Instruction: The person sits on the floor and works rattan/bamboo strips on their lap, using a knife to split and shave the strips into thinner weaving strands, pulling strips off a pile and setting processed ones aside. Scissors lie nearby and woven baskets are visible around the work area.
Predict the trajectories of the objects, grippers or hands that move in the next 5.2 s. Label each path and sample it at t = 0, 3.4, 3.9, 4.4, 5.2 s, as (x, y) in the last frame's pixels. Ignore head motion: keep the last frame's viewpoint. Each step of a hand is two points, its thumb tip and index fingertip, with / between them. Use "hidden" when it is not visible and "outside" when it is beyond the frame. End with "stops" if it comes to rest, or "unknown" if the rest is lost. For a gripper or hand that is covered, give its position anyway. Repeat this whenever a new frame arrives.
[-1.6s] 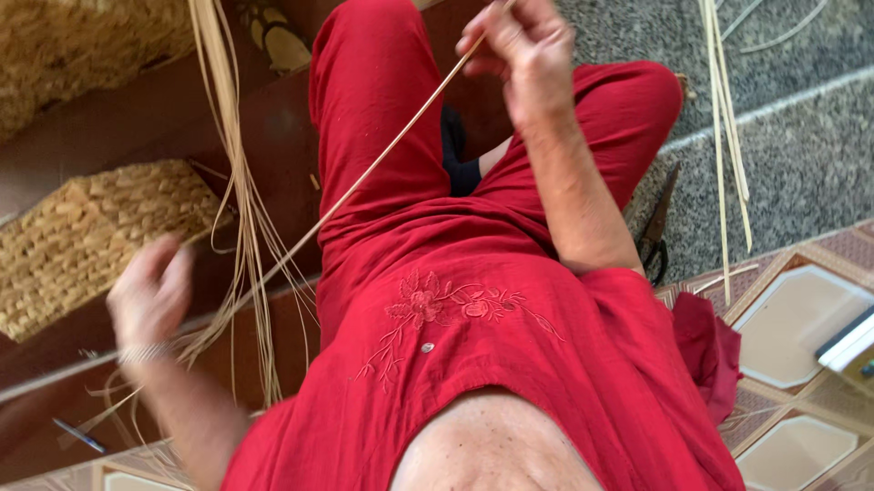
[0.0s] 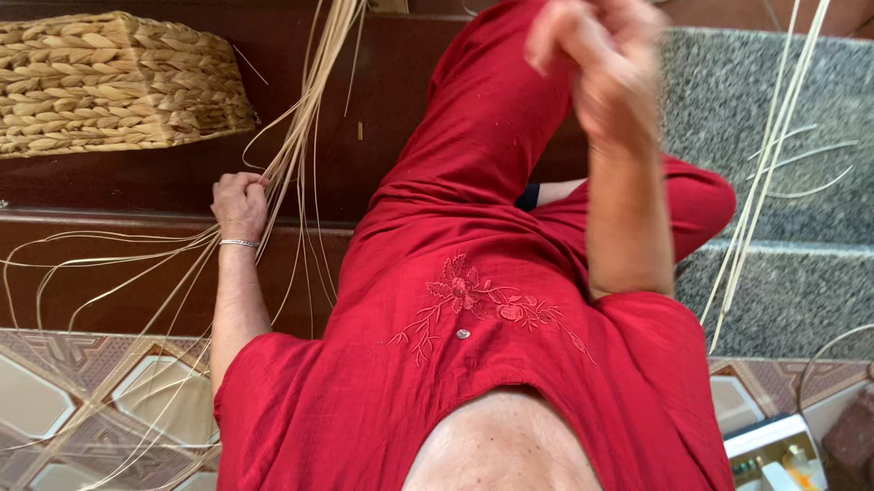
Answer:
thick pale rattan strip: (759, 170) (650, 283) (679, 327) (709, 371) (741, 290)
left hand: (265, 156)/(275, 157) (625, 220)/(623, 218) unknown

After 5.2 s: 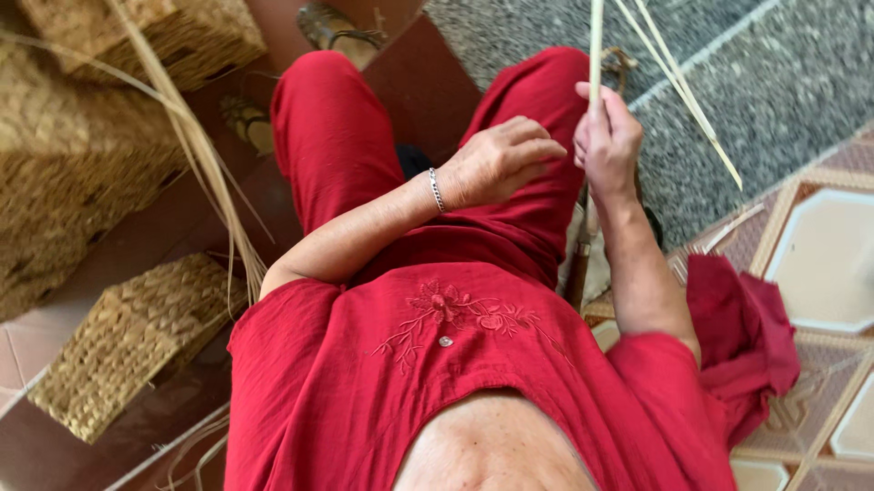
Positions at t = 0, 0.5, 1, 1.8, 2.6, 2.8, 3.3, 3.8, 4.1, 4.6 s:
thick pale rattan strip: (595, 61) (558, 22) (312, 248) (312, 248) (282, 263) (282, 255) (293, 219) (281, 215) (276, 228) (275, 234)
black-handled scissors: (650, 221) (650, 221) (650, 221) (650, 221) (650, 221) (650, 221) (623, 185) (579, 137) (434, 125) (426, 146)
left hand: (553, 171)/(580, 151) (536, 247)/(566, 227) (420, 190)/(411, 154) (394, 197)/(396, 193) (372, 193)/(378, 192) (372, 183)/(375, 182) (383, 145)/(383, 148) (383, 137)/(372, 149) (376, 156)/(364, 168) (372, 166)/(360, 178)
right hand: (586, 90)/(571, 76) (564, 85)/(556, 69) (419, 169)/(426, 149) (589, 229)/(605, 219) (586, 267)/(612, 247) (593, 259)/(610, 248) (636, 232)/(665, 202) (671, 205)/(621, 166) (526, 176)/(486, 141) (499, 175)/(459, 134)

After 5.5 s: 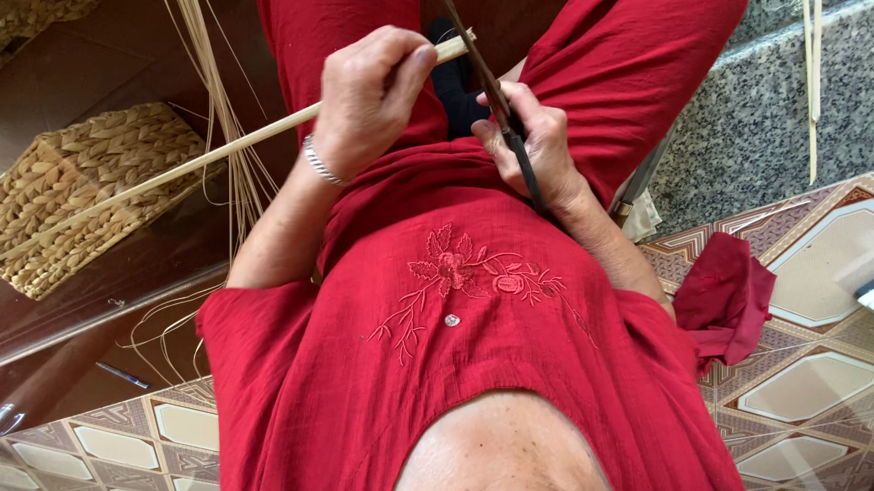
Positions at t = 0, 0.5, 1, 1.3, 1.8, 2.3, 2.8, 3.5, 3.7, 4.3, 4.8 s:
thick pale rattan strip: (246, 142) (247, 144) (266, 134) (288, 128) (297, 134) (282, 142) (273, 130) (255, 131) (255, 133) (261, 138) (263, 132)
black-handled scissors: (503, 116) (504, 113) (731, 122) (778, 184) (762, 143) stops
wooden-handled knife: (632, 194) (632, 194) (632, 194) (632, 194) (678, 213) (738, 182) (622, 86) (628, 52) (629, 51) (633, 54) (635, 64)
left hand: (428, 52)/(422, 51) (449, 54)/(441, 58) (448, 50)/(450, 42) (434, 44)/(429, 44) (430, 43)/(422, 51) (455, 67)/(451, 74) (496, 42)/(486, 43) (511, 42)/(498, 46) (514, 45)/(498, 50) (521, 64)/(503, 59) (528, 78)/(503, 67)
right hand: (479, 122)/(491, 95) (478, 120)/(483, 95) (682, 117)/(733, 84) (703, 190)/(769, 149) (607, 206)/(657, 188) (724, 182)/(701, 150) (598, 67)/(520, 38) (606, 83)/(530, 44) (606, 85)/(528, 49) (606, 100)/(534, 63) (606, 102)/(537, 64)

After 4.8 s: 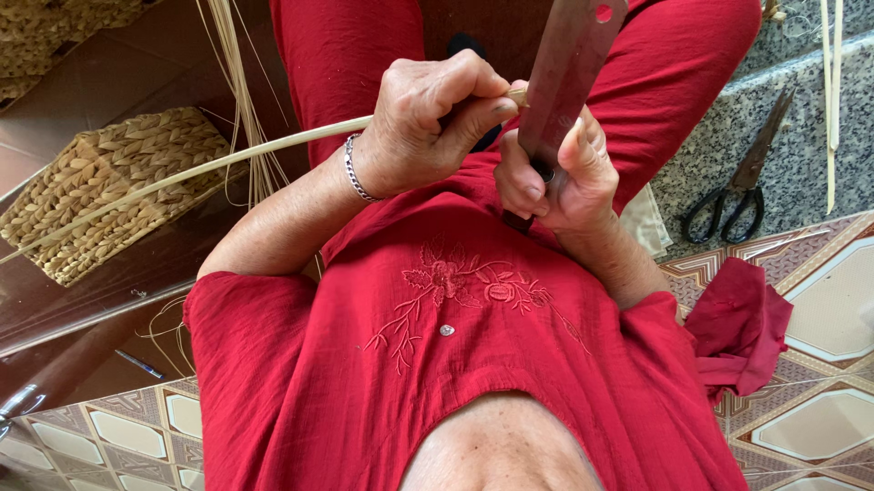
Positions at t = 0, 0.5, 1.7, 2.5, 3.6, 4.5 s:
thick pale rattan strip: (266, 147) (262, 161) (260, 152) (271, 166) (280, 176) (256, 145)
wooden-handled knife: (549, 123) (548, 119) (540, 117) (544, 122) (538, 121) (642, 106)
left hand: (515, 107)/(492, 96) (490, 105)/(486, 101) (494, 120)/(484, 119) (473, 134)/(444, 143) (449, 145)/(432, 153) (424, 88)/(429, 101)
right hand: (587, 133)/(524, 94) (589, 128)/(513, 75) (578, 125)/(504, 102) (583, 123)/(477, 118) (572, 131)/(476, 125) (706, 70)/(605, 11)

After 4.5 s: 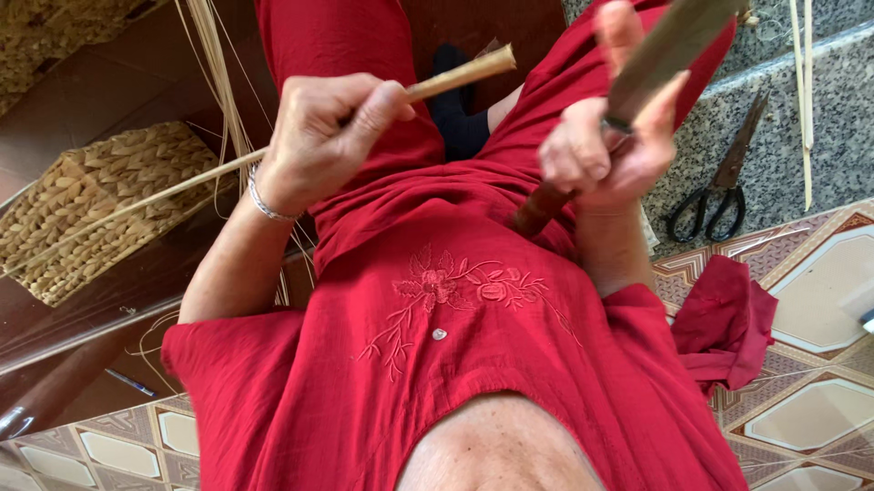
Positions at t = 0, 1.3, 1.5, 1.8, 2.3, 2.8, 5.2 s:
thick pale rattan strip: (253, 157) (283, 181) (287, 180) (286, 180) (290, 166) (286, 165) (317, 114)
wooden-handled knife: (621, 112) (557, 101) (552, 102) (566, 102) (578, 77) (565, 83) (560, 60)
left hand: (414, 99)/(419, 110) (504, 132)/(497, 90) (510, 140)/(503, 94) (506, 128)/(507, 84) (528, 81)/(526, 68) (524, 29)/(533, 28) unknown
right hand: (678, 77)/(583, 25) (563, 104)/(530, 100) (556, 109)/(529, 105) (555, 104)/(533, 94) (554, 62)/(538, 82) (584, 42)/(535, 63) outside/(547, 14)

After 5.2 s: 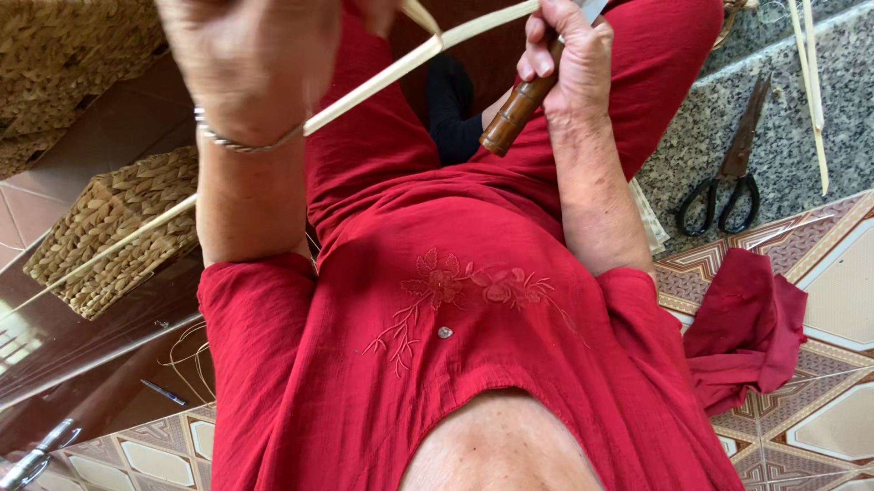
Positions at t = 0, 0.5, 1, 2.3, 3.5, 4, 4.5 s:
thick pale rattan strip: (321, 120) (271, 148) (203, 186) (312, 154) (190, 213) (178, 224) (200, 212)
wooden-handled knife: (560, 48) (612, 86) (497, 85) (532, 93) (556, 107) (532, 113) (528, 109)
right hand: outside/(543, 2) (717, 42)/(584, 101) (510, 25)/(449, 36) (563, 51)/(493, 52) (534, 36)/(541, 48) (513, 52)/(522, 85) (503, 75)/(482, 54)

